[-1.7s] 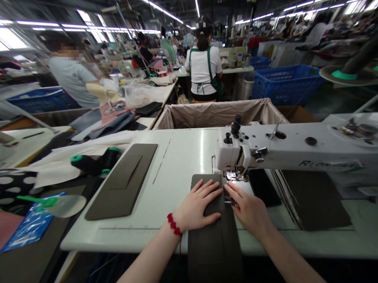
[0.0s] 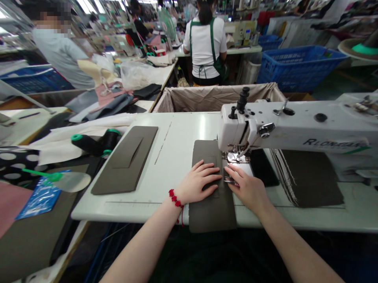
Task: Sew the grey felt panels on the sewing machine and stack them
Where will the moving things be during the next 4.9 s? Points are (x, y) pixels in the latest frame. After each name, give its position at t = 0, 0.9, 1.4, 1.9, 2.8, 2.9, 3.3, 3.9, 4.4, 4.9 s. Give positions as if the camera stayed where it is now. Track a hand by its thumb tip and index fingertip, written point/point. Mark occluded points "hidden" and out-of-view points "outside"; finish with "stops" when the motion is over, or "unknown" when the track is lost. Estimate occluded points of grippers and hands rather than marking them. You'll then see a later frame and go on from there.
grey felt panel: (210, 181) (208, 155) (207, 144) (207, 135) (207, 134) (207, 134) (198, 148) (193, 229) (210, 226) (213, 225)
thread snips: (230, 181) (230, 180) (230, 181) (231, 182) (231, 182) (231, 182) (231, 182) (277, 254) (270, 233) (260, 230)
left hand: (217, 185)/(224, 178) (216, 183)/(222, 174) (216, 181)/(221, 170) (215, 177)/(217, 161) (216, 177)/(216, 159) (215, 177)/(215, 158) (208, 166)/(205, 157) (204, 218)/(220, 213) (242, 237)/(248, 214) (252, 228)/(251, 230)
right hand: (231, 181)/(226, 168) (232, 182)/(226, 168) (232, 183)/(226, 168) (233, 182)/(227, 169) (233, 182)/(227, 170) (233, 182)/(227, 170) (232, 183)/(227, 170) (266, 252)/(267, 261) (270, 242)/(268, 242) (264, 240)/(264, 241)

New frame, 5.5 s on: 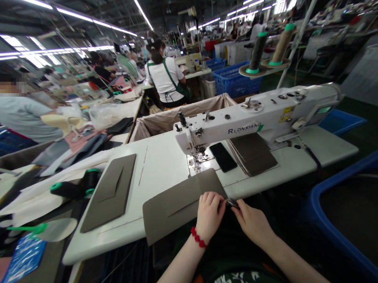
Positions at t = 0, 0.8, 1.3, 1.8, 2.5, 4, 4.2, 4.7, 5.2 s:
grey felt panel: (184, 205) (183, 201) (121, 188) (110, 189) stops
grey felt panel: (254, 153) (254, 153) (254, 153) (254, 152) (217, 209) (196, 205) (196, 204) (194, 201) (191, 192)
thread snips: (233, 204) (228, 215) (242, 190) (243, 162) hidden (202, 176) stops
left hand: (223, 202)/(224, 203) (184, 199)/(174, 183) (112, 179)/(112, 179) (128, 182)/(113, 175) (222, 196)/(223, 177) (195, 185)/(194, 168) (195, 184)/(194, 168) (192, 183)/(197, 175) (188, 183)/(195, 180)
right hand: (235, 209)/(237, 211) (226, 214)/(225, 195) (238, 192)/(236, 178) (240, 160)/(244, 146) (206, 255)/(209, 252) (205, 175)/(198, 167) stops

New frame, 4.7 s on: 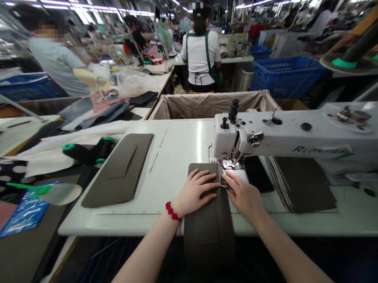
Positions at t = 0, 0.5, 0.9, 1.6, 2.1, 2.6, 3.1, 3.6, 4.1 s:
grey felt panel: (208, 214) (206, 201) (206, 186) (203, 161) (202, 150) (202, 143) stops
left hand: (215, 195)/(221, 186) (209, 192)/(219, 191) (210, 190)/(218, 186) (209, 189)/(218, 183) (209, 186)/(215, 176) (212, 184)/(214, 167) (212, 185)/(213, 167) (212, 184)/(212, 167) (212, 184)/(208, 164)

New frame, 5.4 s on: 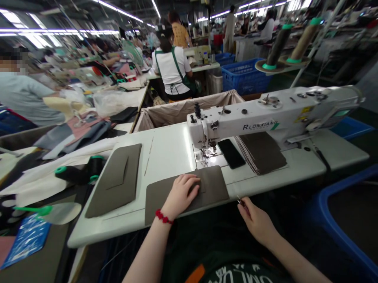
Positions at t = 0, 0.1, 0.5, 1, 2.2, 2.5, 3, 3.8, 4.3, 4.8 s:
grey felt panel: (187, 194) (187, 194) (187, 195) (188, 192) (117, 178) stops
grey felt panel: (263, 152) (263, 152) (263, 152) (263, 152) (266, 150) (260, 150) (207, 203) (201, 193) stops
thread snips: (242, 203) (242, 203) (231, 204) (237, 205) (253, 159) (255, 168) (222, 208) (210, 170) stops
left hand: (194, 187)/(200, 181) (210, 196)/(211, 184) (224, 201)/(225, 203) (194, 191)/(189, 174) (139, 173)/(126, 163) (178, 174)/(178, 162) (213, 201)/(214, 182) (204, 184)/(203, 165) stops
right hand: (239, 207)/(240, 208) (240, 208)/(240, 208) (232, 208)/(234, 211) (235, 208)/(232, 196) (249, 158)/(254, 144) (257, 173)/(252, 164) (217, 211)/(214, 209) (212, 170)/(205, 161) stops

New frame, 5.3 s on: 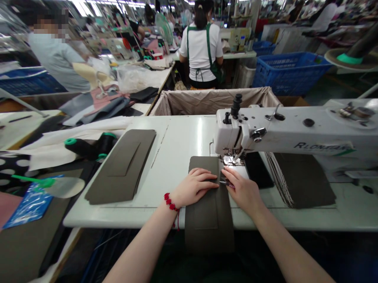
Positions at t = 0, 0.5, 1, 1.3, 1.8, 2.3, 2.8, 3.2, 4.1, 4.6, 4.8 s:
grey felt panel: (208, 203) (207, 191) (207, 177) (206, 167) (204, 155) (204, 145) (204, 139) (204, 139) (204, 139) (183, 188) (179, 210)
thread snips: (226, 182) (226, 183) (227, 183) (227, 183) (226, 183) (228, 184) (228, 184) (227, 183) (227, 183) (231, 185) (261, 209)
left hand: (210, 188)/(221, 186) (211, 190)/(220, 187) (210, 189)/(220, 185) (210, 188)/(220, 185) (210, 186)/(218, 179) (210, 181)/(215, 169) (212, 180)/(214, 163) unknown
right hand: (229, 183)/(222, 171) (228, 183)/(223, 171) (229, 183)/(223, 171) (229, 183)/(222, 171) (229, 183)/(222, 171) (230, 184)/(223, 171) (231, 184)/(223, 171) (230, 184)/(223, 171) (230, 183)/(223, 172) (235, 188)/(227, 178) (254, 208)/(248, 203)

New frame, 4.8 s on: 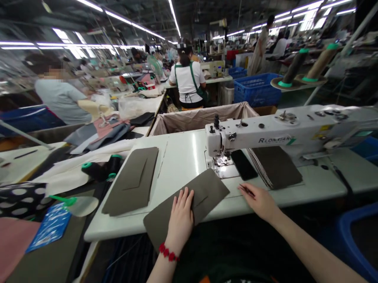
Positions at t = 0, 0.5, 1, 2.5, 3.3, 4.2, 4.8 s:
grey felt panel: (187, 206) (208, 199) hidden (140, 179) stops
grey felt panel: (278, 166) (278, 166) (278, 166) (278, 166) (278, 163) (204, 218) (210, 205)
thread snips: (247, 191) (258, 217) (247, 213) (257, 216) (272, 178) (219, 180) (222, 180)
left hand: (188, 207)/(195, 190) (222, 203)/(225, 188) unknown
right hand: (242, 191)/(238, 190) (258, 222)/(258, 223) (247, 218)/(248, 219) (255, 217)/(250, 210) (272, 178)/(270, 169) (223, 180)/(215, 171) (224, 180)/(217, 171)

